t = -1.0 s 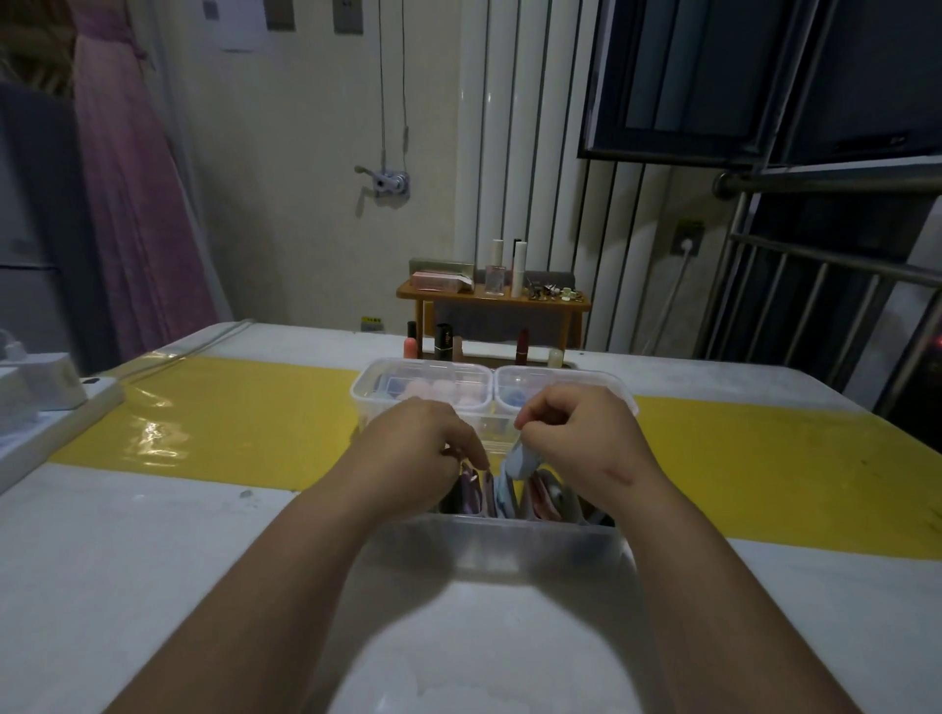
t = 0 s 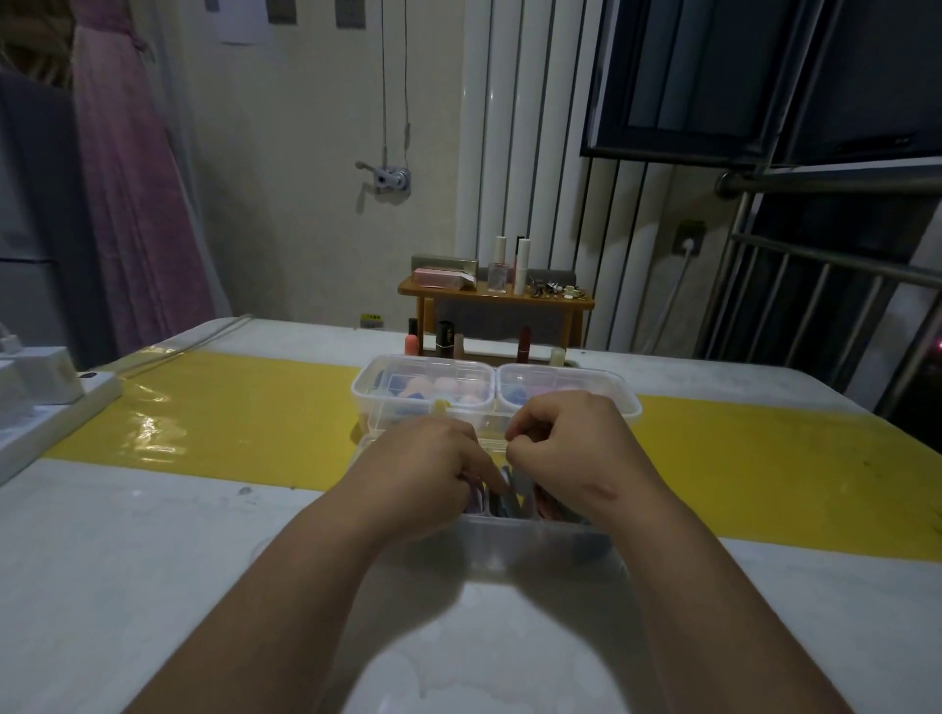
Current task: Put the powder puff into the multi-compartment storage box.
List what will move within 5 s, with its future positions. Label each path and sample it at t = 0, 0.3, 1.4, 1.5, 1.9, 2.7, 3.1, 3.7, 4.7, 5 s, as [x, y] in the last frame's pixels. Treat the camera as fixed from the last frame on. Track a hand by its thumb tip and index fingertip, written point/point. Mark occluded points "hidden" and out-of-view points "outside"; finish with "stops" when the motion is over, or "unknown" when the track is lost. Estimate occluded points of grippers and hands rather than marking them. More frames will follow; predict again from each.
clear multi-compartment storage box with yellow handle: [495, 521] [495, 521] [495, 521] [495, 521] [495, 521] [495, 521] [491, 518] [490, 517] [480, 501] [482, 496]
left hand: [463, 478]/[518, 475] [466, 476]/[518, 477] [464, 477]/[514, 482] [467, 479]/[514, 483] [470, 480]/[515, 488] [410, 409]/[429, 395] [375, 410]/[384, 369] [378, 418]/[362, 381] [377, 390]/[403, 405] [396, 438]/[384, 422]
right hand: [514, 439]/[497, 441] [507, 459]/[503, 439] [513, 470]/[507, 482] [515, 477]/[513, 488] [513, 490]/[513, 485] [549, 422]/[537, 438] [588, 415]/[582, 423] [593, 417]/[600, 425] [584, 397]/[575, 399] [560, 447]/[554, 422]

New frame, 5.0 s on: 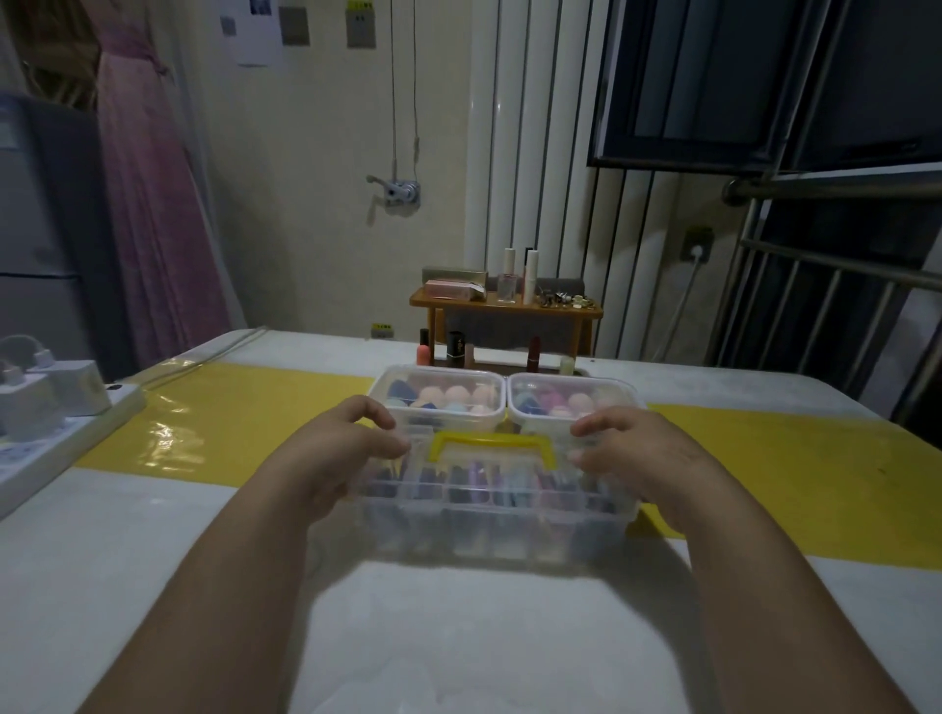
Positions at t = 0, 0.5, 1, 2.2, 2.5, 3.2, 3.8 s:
clear multi-compartment storage box with yellow handle: [495, 504] [493, 504] [490, 500] [504, 363] [506, 363] [508, 365] [567, 370]
small clear tub of peach and blue makeup sponges: [439, 406] [439, 406] [439, 406] [439, 406] [439, 406] [447, 412] [513, 413]
small clear tub of pink, blue and green makeup sponges: [574, 412] [574, 412] [574, 412] [574, 412] [574, 412] [566, 422] [637, 429]
left hand: [410, 447]/[398, 432] [412, 439]/[375, 443] [409, 447]/[384, 450] [443, 364]/[419, 351] [442, 366]/[419, 370] [446, 422]/[411, 369] [500, 425]/[484, 379]
right hand: [570, 456]/[564, 431] [566, 463]/[558, 440] [544, 512]/[565, 437] [567, 377]/[581, 329] [567, 380]/[590, 333] [559, 433]/[589, 398] [623, 437]/[653, 401]

